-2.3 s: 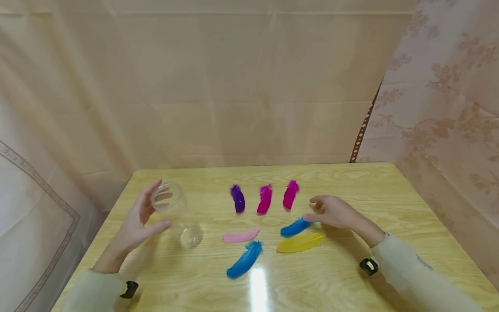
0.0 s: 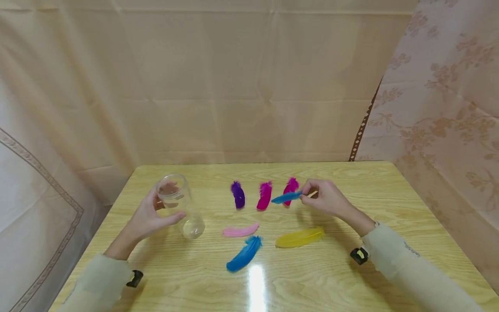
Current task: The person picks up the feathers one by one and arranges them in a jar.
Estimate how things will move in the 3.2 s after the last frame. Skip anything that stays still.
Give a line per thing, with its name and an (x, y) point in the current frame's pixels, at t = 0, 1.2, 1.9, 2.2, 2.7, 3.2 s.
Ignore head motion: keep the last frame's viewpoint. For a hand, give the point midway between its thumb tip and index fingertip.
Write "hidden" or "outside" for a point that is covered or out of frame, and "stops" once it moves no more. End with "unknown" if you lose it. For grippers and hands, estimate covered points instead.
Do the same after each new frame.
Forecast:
blue feather: (287, 198) (301, 207) (297, 206) (295, 209) (287, 208) (266, 203)
right hand: (303, 198) (294, 192) (288, 189) (284, 191) (271, 191) (250, 187)

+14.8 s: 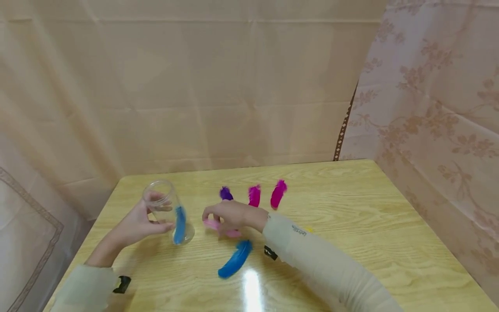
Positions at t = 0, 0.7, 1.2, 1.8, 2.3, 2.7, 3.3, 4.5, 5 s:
light pink feather: (221, 228) (207, 215) (200, 202) (197, 197) (195, 197) (194, 196) (191, 195) (178, 192) (175, 188)
right hand: (210, 228) (195, 211) (188, 197) (189, 195) (186, 189) (183, 186) (179, 182) (170, 176) (167, 172)

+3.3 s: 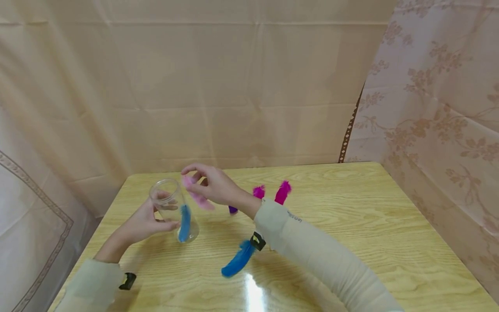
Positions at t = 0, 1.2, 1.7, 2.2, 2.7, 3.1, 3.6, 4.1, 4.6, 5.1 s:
light pink feather: (196, 194) (184, 191) (182, 188) (170, 177) (164, 175) (164, 181) (164, 186) (164, 187) stops
right hand: (184, 181) (176, 176) (173, 171) (164, 160) (160, 158) (159, 165) (157, 169) (157, 170) stops

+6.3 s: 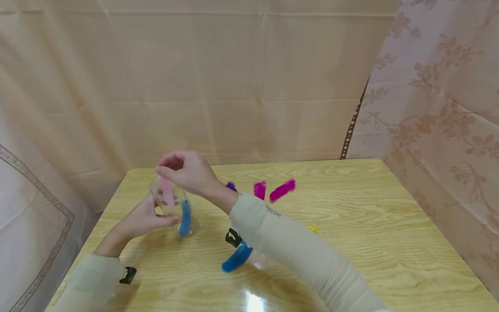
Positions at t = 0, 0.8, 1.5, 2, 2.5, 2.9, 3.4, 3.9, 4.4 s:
light pink feather: (167, 189) (182, 227) stops
purple feather: (232, 186) (232, 186) (232, 186) (232, 186) (232, 186) (233, 197) stops
right hand: (159, 169) (172, 160) (204, 151) (216, 162) (225, 178) (228, 183) (228, 188) stops

